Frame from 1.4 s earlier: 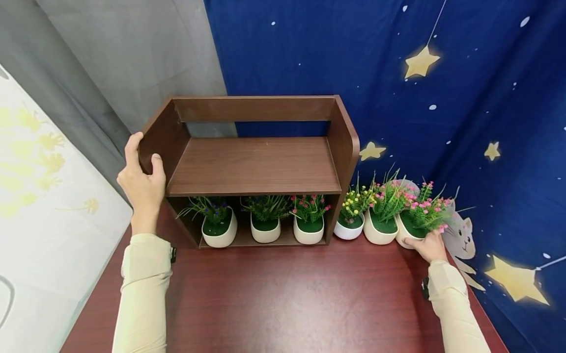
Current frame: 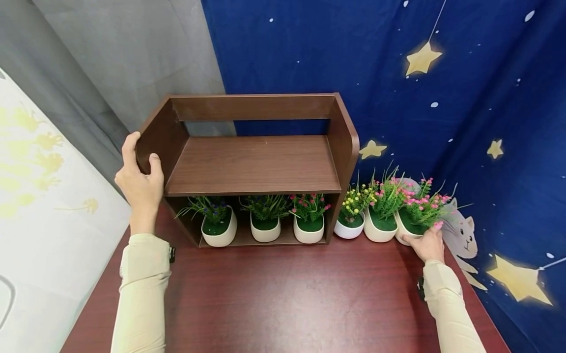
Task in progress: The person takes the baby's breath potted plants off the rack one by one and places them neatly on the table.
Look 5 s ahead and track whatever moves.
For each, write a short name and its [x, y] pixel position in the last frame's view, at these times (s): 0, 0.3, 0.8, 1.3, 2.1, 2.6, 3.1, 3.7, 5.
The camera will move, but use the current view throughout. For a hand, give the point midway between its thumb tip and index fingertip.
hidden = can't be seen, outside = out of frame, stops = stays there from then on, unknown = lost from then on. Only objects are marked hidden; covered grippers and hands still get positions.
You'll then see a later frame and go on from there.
pink flower plant in cream pot: [417, 218] [420, 216] [427, 218] [431, 219] [420, 215] stops
right hand: [416, 231] [419, 229] [426, 232] [431, 233] [418, 228] [416, 232] [422, 227] [417, 242] [307, 241]

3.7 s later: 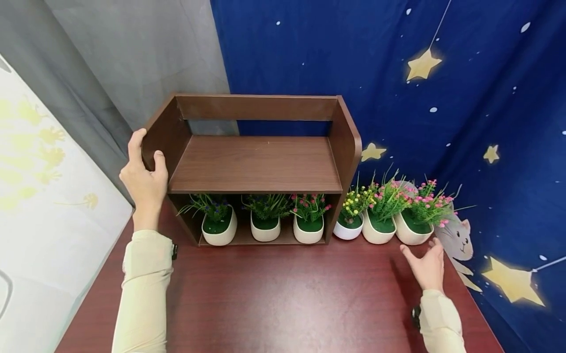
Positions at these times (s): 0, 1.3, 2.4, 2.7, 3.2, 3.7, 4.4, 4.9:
pink flower plant in lettered cream pot: [308, 219] [308, 219] [308, 215] [308, 214] [307, 220] [310, 231] [316, 246] [328, 254]
right hand: [415, 243] [307, 241] [303, 225] [302, 222] [302, 229] [306, 243] [312, 258] [324, 267]

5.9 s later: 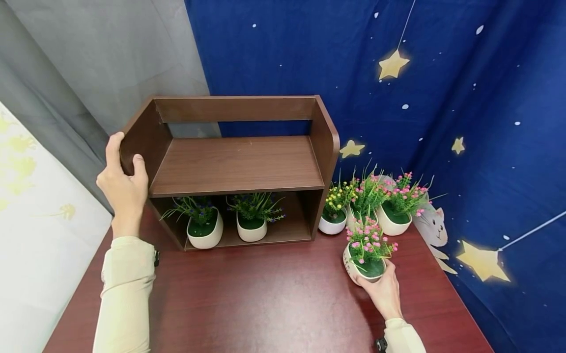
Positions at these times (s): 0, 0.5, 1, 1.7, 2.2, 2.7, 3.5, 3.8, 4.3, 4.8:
pink flower plant in lettered cream pot: [367, 255] [393, 254] [413, 253] [425, 252] stops
right hand: [366, 269] [392, 267] [413, 267] [426, 266] [428, 267] [419, 293] [343, 283] [328, 281] [306, 272] [280, 258]

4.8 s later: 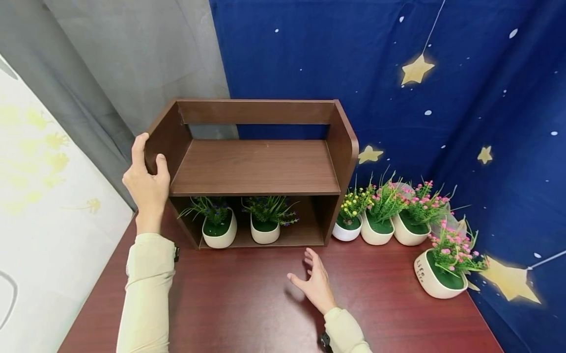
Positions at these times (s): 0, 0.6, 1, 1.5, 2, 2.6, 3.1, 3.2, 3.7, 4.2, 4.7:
purple flower plant in cream pot: [265, 220] [265, 220] [265, 220] [265, 220] [265, 218] [274, 231] [284, 236] [285, 238] [296, 249] [311, 258] [333, 264]
right hand: [293, 262] [275, 246] [270, 236] [263, 230] [258, 232] [267, 245] [277, 250] [279, 252] [290, 264] [304, 274] [327, 279]

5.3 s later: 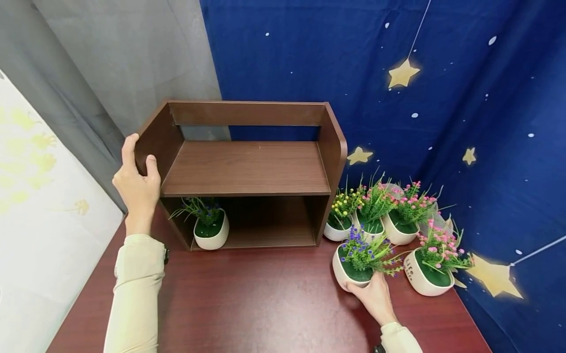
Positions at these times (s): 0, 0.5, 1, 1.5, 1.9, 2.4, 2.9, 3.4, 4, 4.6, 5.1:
purple flower plant in cream pot: [358, 263] [380, 260] [387, 258] stops
right hand: [354, 276] [375, 274] [384, 273] [387, 274] [400, 300] [361, 300] [293, 289] [250, 271] [226, 252] [210, 245] [207, 236]

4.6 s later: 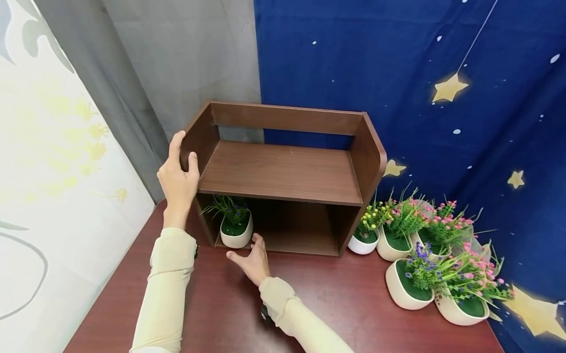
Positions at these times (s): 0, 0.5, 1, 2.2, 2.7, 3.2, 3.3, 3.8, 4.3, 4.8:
purple flower plant in lettered cream pot: [234, 222] [234, 222] [234, 219] [244, 230] [260, 241] [277, 247] [281, 248] [303, 253] [324, 260] [345, 265]
right hand: [235, 244] [234, 234] [232, 229] [241, 243] [259, 251] [275, 257] [279, 259] [299, 264] [320, 272] [342, 278]

